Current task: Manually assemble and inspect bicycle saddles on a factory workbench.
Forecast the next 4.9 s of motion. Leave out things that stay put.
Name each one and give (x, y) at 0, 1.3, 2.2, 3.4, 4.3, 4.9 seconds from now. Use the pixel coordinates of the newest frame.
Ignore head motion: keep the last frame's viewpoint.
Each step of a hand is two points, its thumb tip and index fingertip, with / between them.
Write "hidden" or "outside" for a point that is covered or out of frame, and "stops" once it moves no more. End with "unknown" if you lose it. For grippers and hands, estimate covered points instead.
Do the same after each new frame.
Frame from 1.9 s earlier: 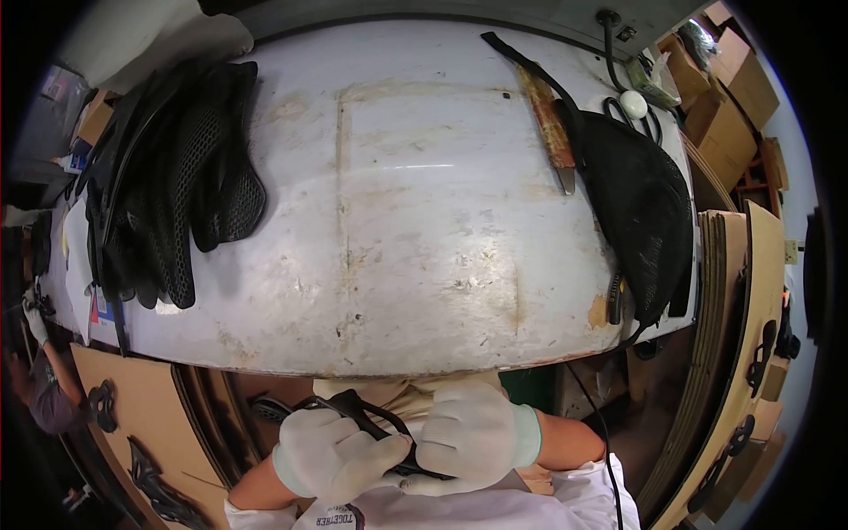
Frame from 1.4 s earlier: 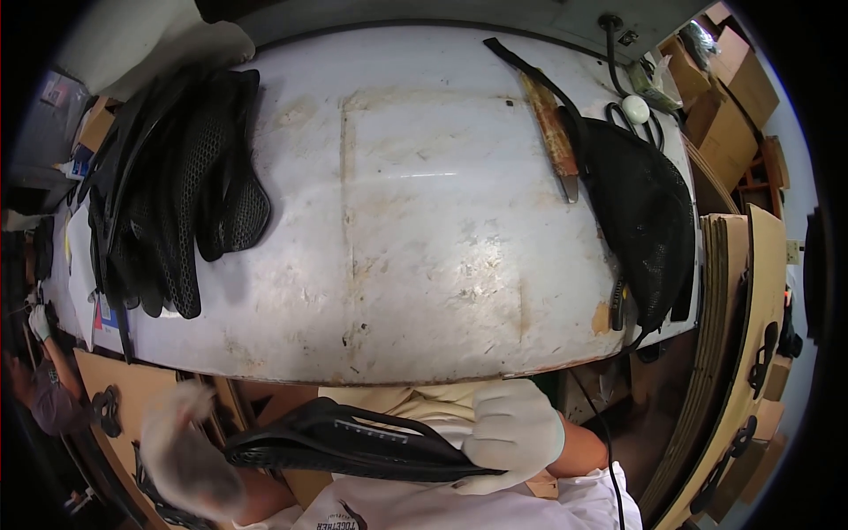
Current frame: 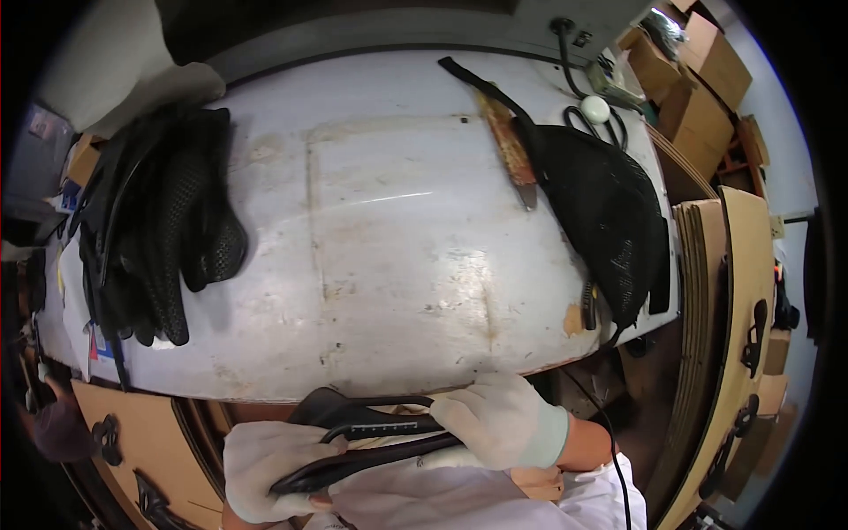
black honeycomb bicycle saddle: (371, 440) (376, 396) (377, 387) (377, 376) (394, 363) (373, 372)
left hand: (348, 506)/(329, 443) (333, 445)/(333, 418) (346, 450)/(322, 410) (382, 417)/(334, 392) (423, 467)/(392, 353) (366, 439)/(371, 381)
right hand: (426, 454)/(443, 413) (401, 440)/(470, 405) (386, 434)/(460, 393) (392, 417)/(457, 378) (433, 390)/(400, 358) (435, 414)/(487, 282)

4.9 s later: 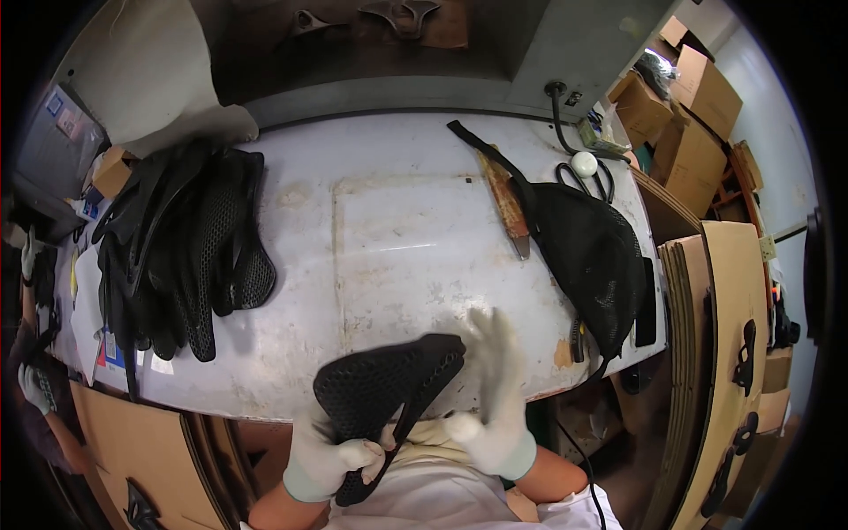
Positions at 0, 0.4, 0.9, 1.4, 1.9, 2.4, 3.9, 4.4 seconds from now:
black honeycomb bicycle saddle: (382, 395) (397, 454) (402, 458) (401, 439) (410, 402) (405, 401) (416, 411) (410, 445)
left hand: (374, 453)/(380, 403) (383, 483)/(398, 464) (389, 489)/(388, 459) (396, 478)/(389, 446) (420, 467)/(415, 421) (415, 460)/(410, 425) (428, 474)/(413, 437) (385, 472)/(412, 450)
right hand: (437, 427)/(482, 318) (440, 464)/(434, 438) (423, 495)/(428, 453) (424, 478)/(416, 440) (416, 447)/(439, 407) (434, 436)/(433, 411) (431, 463)/(438, 429) (476, 445)/(435, 414)

